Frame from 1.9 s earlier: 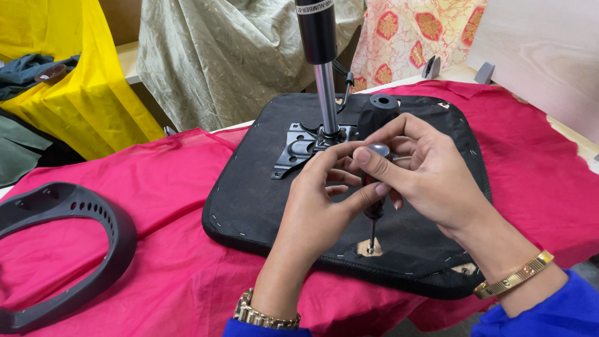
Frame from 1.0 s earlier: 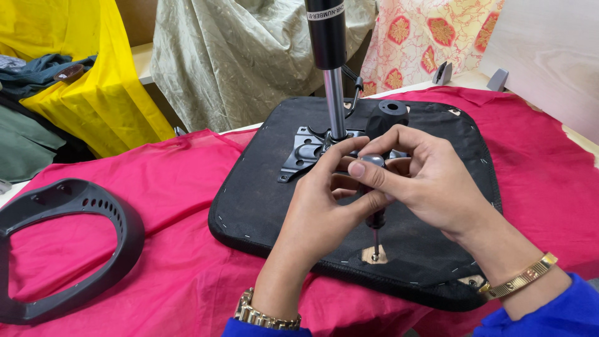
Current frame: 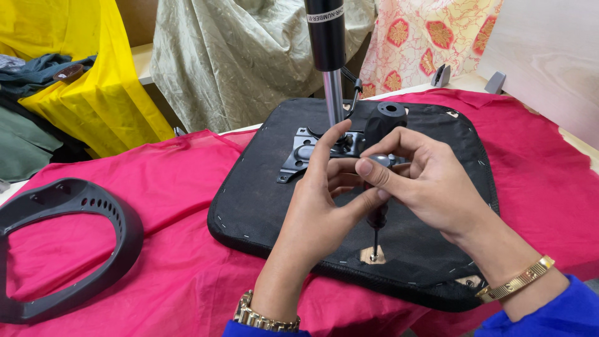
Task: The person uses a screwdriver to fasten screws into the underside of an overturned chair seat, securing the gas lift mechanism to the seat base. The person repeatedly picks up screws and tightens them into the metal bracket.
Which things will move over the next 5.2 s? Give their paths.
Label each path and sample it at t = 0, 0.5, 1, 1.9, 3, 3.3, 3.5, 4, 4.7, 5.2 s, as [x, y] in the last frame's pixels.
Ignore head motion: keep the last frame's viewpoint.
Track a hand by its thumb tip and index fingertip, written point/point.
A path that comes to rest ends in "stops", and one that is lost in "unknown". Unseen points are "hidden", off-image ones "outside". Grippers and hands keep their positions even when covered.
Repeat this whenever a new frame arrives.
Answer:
red and black screwdriver: [377, 203] [372, 201] [374, 200] [372, 196] [365, 204] stops
left hand: [386, 195]/[346, 123] [379, 189]/[351, 127] [380, 192]/[345, 142] [385, 192]/[371, 178] [382, 195]/[370, 182] [385, 199]/[368, 191] [382, 198]/[367, 192] [383, 205]/[365, 191] [389, 208]/[372, 200] [388, 208]/[368, 202]
right hand: [369, 167]/[372, 161] [369, 164]/[361, 159] [368, 163]/[364, 145] [376, 158]/[365, 144] [368, 163]/[355, 150] [360, 174]/[357, 159] [362, 164]/[339, 159] [363, 169]/[342, 162] [360, 178]/[351, 165] [366, 167]/[342, 170]

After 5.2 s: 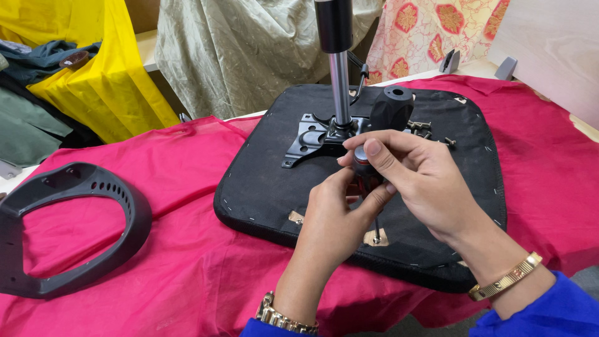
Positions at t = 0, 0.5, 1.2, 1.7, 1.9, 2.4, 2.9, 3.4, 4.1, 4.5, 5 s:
red and black screwdriver: [370, 186] [373, 183] [377, 185] [375, 186] [375, 187] [374, 187] [385, 188] [385, 188] [395, 192] [389, 194] [379, 187]
left hand: [393, 187]/[374, 183] [393, 185]/[377, 181] [401, 191]/[380, 187] [400, 194]/[383, 193] [399, 199]/[381, 200] [397, 199]/[382, 199] [402, 211]/[392, 203] [397, 212]/[391, 198] [370, 138]/[389, 122] [342, 148]/[370, 121] [348, 129]/[370, 113]
right hand: [372, 145]/[348, 148] [372, 137]/[347, 141] [369, 149]/[353, 148] [376, 141]/[346, 156] [367, 155]/[354, 157] [365, 154]/[348, 158] [367, 153]/[361, 139] [387, 145]/[377, 151] [390, 160]/[383, 150] [418, 147]/[372, 163] [426, 149]/[394, 144]

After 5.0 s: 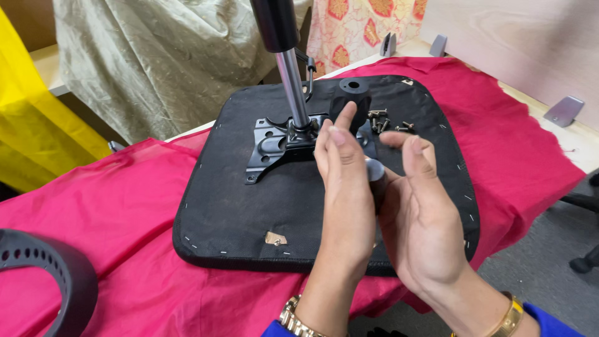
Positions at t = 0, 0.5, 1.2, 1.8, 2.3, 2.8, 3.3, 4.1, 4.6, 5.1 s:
red and black screwdriver: [376, 191] [401, 188] [385, 203] [405, 212] [391, 211] [413, 174] [408, 197] [385, 198] [384, 203] [383, 208]
left hand: [336, 134]/[348, 109] [376, 131]/[366, 103] [275, 135]/[298, 111] [361, 126]/[368, 109] [272, 136]/[292, 112] [343, 157]/[369, 143] [354, 158]/[374, 149] [285, 126]/[326, 115] [345, 131]/[380, 123] [294, 135]/[353, 127]
right hand: [421, 143]/[381, 140] [445, 135]/[365, 118] [390, 194]/[371, 156] [397, 131]/[360, 119] [389, 191]/[351, 130] [395, 166]/[373, 140] [419, 115]/[351, 136] [379, 186]/[360, 136] [395, 154]/[365, 135] [382, 170]/[374, 155]

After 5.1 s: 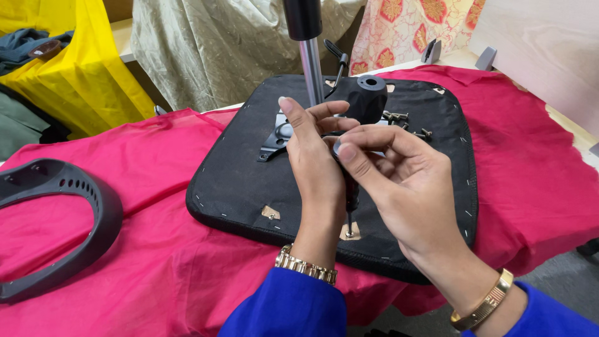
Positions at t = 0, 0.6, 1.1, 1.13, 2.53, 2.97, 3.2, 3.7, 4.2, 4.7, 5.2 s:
red and black screwdriver: [349, 187] [347, 176] [347, 177] [348, 177] [353, 191] [352, 193] [355, 188] [362, 188] [371, 185] [356, 185] [356, 183]
left hand: [280, 107]/[344, 113] [300, 112]/[360, 133] [294, 121]/[357, 138] [294, 122]/[357, 139] [299, 135]/[361, 166] [297, 139]/[363, 161] [294, 145]/[359, 163] [300, 152]/[369, 156] [310, 139]/[380, 151] [306, 138]/[366, 149] [301, 142]/[367, 152]
right hand: [349, 150]/[347, 136] [336, 155]/[350, 132] [340, 151]/[329, 128] [340, 152]/[332, 129] [368, 156]/[337, 156] [348, 168]/[360, 148] [359, 165]/[336, 147] [375, 163]/[361, 136] [352, 159]/[377, 145] [358, 156]/[348, 145] [365, 155]/[340, 143]

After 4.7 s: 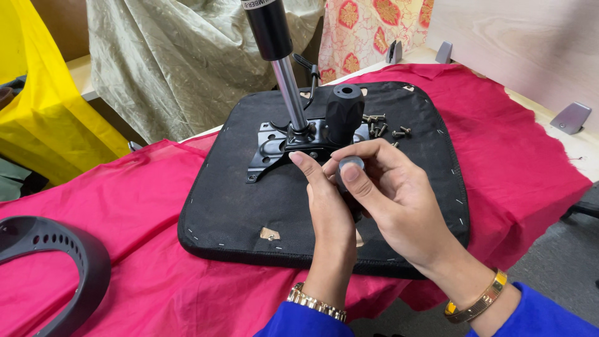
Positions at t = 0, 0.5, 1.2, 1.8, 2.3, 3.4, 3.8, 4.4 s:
red and black screwdriver: [353, 197] [352, 195] [361, 185] [358, 176] [355, 192] [342, 192] [366, 192] [348, 197]
left hand: [295, 159]/[354, 158] [291, 164]/[355, 162] [302, 162]/[359, 160] [309, 145]/[360, 171] [309, 148]/[379, 166] [292, 147]/[338, 162] [332, 167]/[347, 152] [365, 249]/[352, 235]
right hand: [351, 170]/[339, 160] [358, 168]/[330, 160] [375, 154]/[345, 151] [373, 130]/[343, 138] [340, 153]/[359, 153] [341, 154]/[312, 159] [354, 170]/[363, 149] [350, 165]/[326, 162]

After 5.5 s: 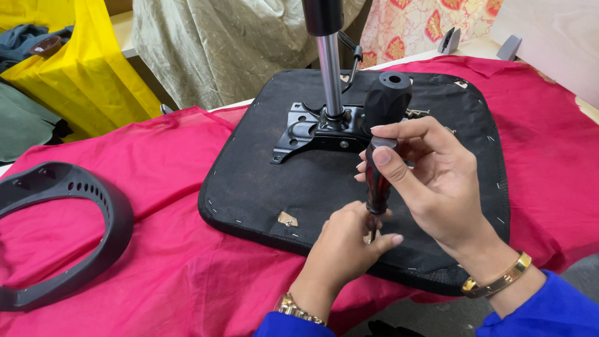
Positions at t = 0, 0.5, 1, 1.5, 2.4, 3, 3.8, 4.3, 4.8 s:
red and black screwdriver: [377, 187] [378, 192] [376, 199] [376, 197] [379, 205] [393, 195] [394, 209] [377, 210] [374, 215]
left hand: [397, 241]/[382, 224] [392, 223]/[386, 205] [397, 228]/[385, 215] [397, 227]/[387, 218] [398, 223]/[391, 216] [401, 218]/[404, 207] [403, 232]/[409, 224] [392, 234]/[387, 228] [380, 247]/[381, 244]
right hand: [381, 156]/[378, 136] [389, 159]/[366, 138] [358, 180]/[379, 159] [373, 175]/[362, 162] [370, 185]/[367, 164] [400, 165]/[378, 149] [382, 207]/[362, 188] [362, 193]/[360, 173] [372, 198]/[348, 184]

